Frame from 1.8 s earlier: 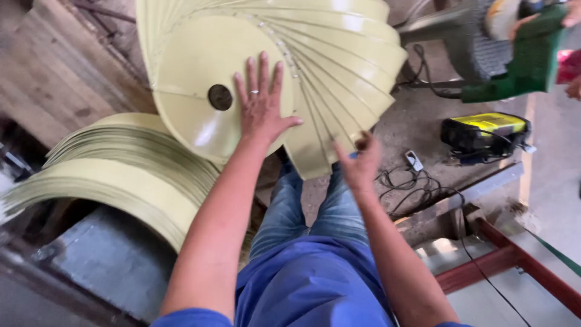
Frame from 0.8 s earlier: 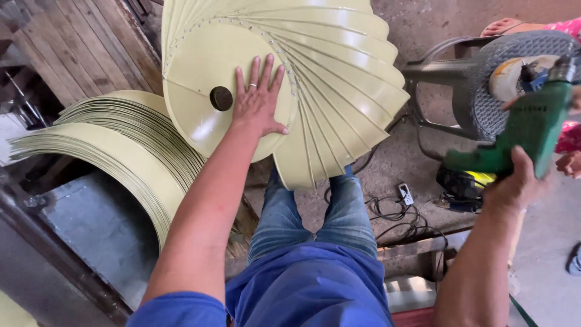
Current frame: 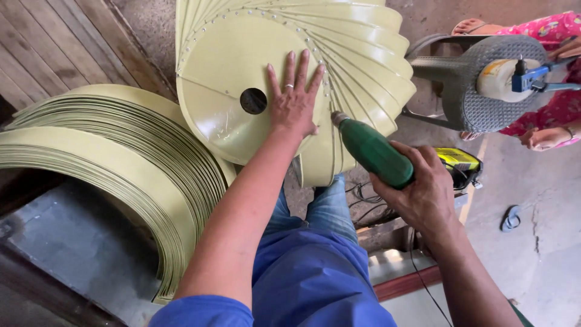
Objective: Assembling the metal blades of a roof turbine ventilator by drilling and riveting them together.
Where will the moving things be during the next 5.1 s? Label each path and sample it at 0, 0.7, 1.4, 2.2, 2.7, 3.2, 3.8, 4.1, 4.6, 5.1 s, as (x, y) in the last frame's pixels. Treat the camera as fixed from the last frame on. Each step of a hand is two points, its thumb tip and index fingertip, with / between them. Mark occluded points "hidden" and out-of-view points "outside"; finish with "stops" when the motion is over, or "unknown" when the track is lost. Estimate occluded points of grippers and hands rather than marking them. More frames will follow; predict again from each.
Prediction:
pale green turbine ventilator assembly: (290, 77) (286, 76) (287, 60) (293, 56) (294, 56) (294, 56) (294, 55) (294, 56) (299, 58) (301, 52)
green electric drill: (374, 152) (362, 140) (349, 127) (350, 131) (352, 133) (351, 133) (350, 133) (347, 132) (352, 139) (472, 180)
right hand: (373, 178)/(389, 142) (364, 164)/(380, 129) (347, 154)/(363, 117) (342, 161)/(355, 116) (343, 162)/(355, 120) (343, 160)/(357, 118) (345, 157)/(358, 111) (342, 155)/(354, 116) (352, 163)/(366, 117) (507, 186)/(503, 174)

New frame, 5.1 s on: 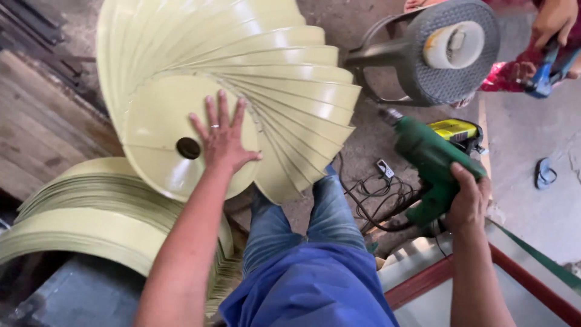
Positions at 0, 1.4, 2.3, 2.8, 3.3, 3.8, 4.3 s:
pale green turbine ventilator assembly: (222, 95) (247, 106) (165, 161) (144, 169) (164, 167) stops
green electric drill: (434, 163) (466, 81) stops
blue hand rivet gun: (547, 73) (427, 86) (290, 169) (285, 169) (290, 172) (282, 165) (285, 167)
left hand: (261, 159)/(241, 97) (252, 166)/(232, 102) (235, 155)/(231, 104) (245, 166)/(227, 105) (262, 144)/(235, 106) (256, 144)/(241, 111) (256, 145)/(241, 110)
right hand: (450, 169)/(451, 154) (424, 108)/(447, 64) (288, 180)/(280, 170) (275, 178)/(280, 168) (277, 176)/(283, 165) (282, 186)/(292, 177) (288, 191)/(297, 159)

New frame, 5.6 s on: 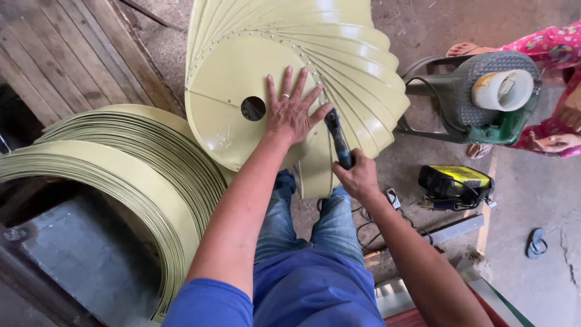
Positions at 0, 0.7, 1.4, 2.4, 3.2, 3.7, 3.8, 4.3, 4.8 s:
pale green turbine ventilator assembly: (290, 88) (302, 85) (281, 85) (281, 85) (281, 85) (281, 85) (281, 85) (255, 92) (260, 79)
blue hand rivet gun: (340, 144) (449, 198) (434, 158) (478, 115) (527, 117) (527, 117) hidden hidden hidden
left hand: (332, 109)/(319, 83) (332, 114)/(320, 86) (452, 184)/(428, 176) (501, 162)/(477, 148) (254, 213)/(245, 213) (212, 185)/(218, 196) (196, 170)/(198, 180) (164, 124)/(176, 141) (177, 121)/(190, 141)
right hand: (336, 162)/(349, 160) (447, 207)/(441, 195) (446, 181)/(440, 179) (466, 130)/(465, 124) (544, 96)/(533, 94) (523, 111)/(542, 107) (518, 106)/(546, 97) (330, 71)/(345, 61) (331, 54)/(352, 46)

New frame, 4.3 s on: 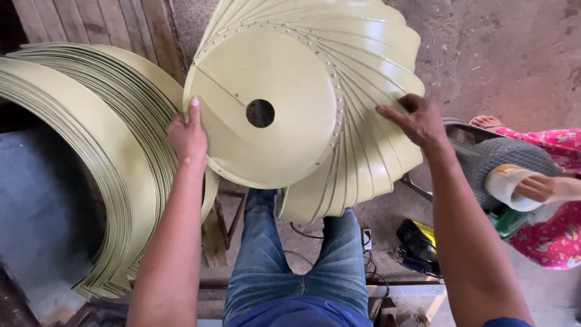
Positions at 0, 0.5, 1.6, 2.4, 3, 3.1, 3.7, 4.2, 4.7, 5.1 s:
pale green turbine ventilator assembly: (301, 102) (312, 92) (312, 83) (316, 87) (297, 93) (296, 92) (278, 95) (284, 89) (281, 91) (286, 91)
curved pale green metal blade: hidden hidden hidden hidden hidden hidden (82, 132) (82, 132) (82, 132) (97, 147)
left hand: (196, 99)/(200, 120) (209, 101)/(214, 124) (215, 119)/(230, 140) (215, 130)/(230, 153) (202, 133)/(213, 142) (196, 137)/(205, 146) (161, 170)/(120, 170) (147, 165)/(105, 166) (144, 162)/(99, 164) (135, 158)/(104, 161)
right hand: (382, 109)/(397, 103) (390, 93)/(411, 92) (391, 83)/(412, 70) (368, 103)/(394, 90) (295, 140)/(314, 94) (277, 152)/(292, 106) (256, 159)/(269, 122) (260, 158)/(272, 123) stops

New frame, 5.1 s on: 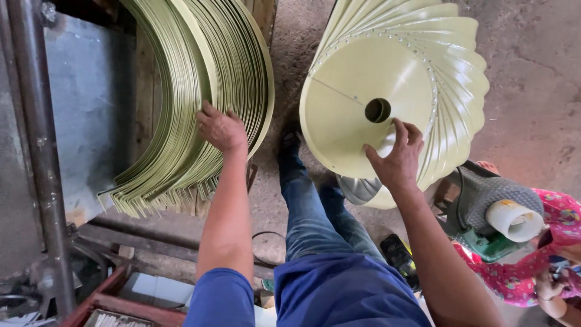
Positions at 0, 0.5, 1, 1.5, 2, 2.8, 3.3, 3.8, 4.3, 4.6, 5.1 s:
pale green turbine ventilator assembly: (392, 95) (397, 99) (395, 106) (395, 106) (394, 111) (391, 111) stops
curved pale green metal blade: (205, 86) (293, 94) (457, 205) (449, 212) (414, 206) (409, 193) (408, 190) (408, 188) (417, 187) (415, 187) (410, 188)
left hand: (230, 108)/(202, 102) (298, 201)/(291, 203) (356, 246)/(353, 242) (382, 186)/(374, 187) (383, 164)/(372, 162) (381, 163)/(368, 157) stops
right hand: (368, 151)/(395, 120) (394, 136)/(407, 129) (502, 171)/(473, 158) (466, 220)/(444, 211) (419, 210)/(429, 200) (416, 181)/(438, 162) (416, 177)/(435, 159) (417, 174)/(437, 156) (425, 177)/(444, 146) (448, 169)/(455, 140) (420, 176)/(455, 162)

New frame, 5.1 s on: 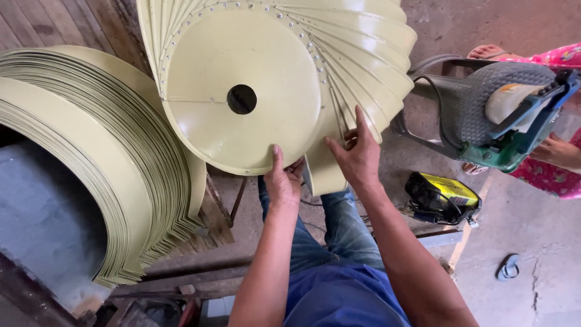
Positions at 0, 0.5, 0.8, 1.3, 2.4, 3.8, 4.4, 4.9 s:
pale green turbine ventilator assembly: (272, 80) (272, 80) (270, 79) (272, 79) (276, 89) (294, 73) (288, 66) (289, 67)
curved pale green metal blade: (324, 159) (325, 159) (322, 158) (322, 160) (325, 166) (339, 150) stops
left hand: (276, 148)/(281, 144) (277, 149)/(278, 144) (277, 148)/(279, 143) (278, 148)/(277, 143) (277, 151)/(282, 145) (325, 137)/(319, 60) (320, 138)/(311, 64) (319, 139)/(310, 65)
right hand: (328, 141)/(360, 105) (325, 134)/(339, 102) (324, 134)/(338, 101) (322, 135)/(336, 100) (330, 150)/(343, 119) (369, 163)/(381, 150) (392, 151)/(403, 142) (505, 177)/(523, 175)

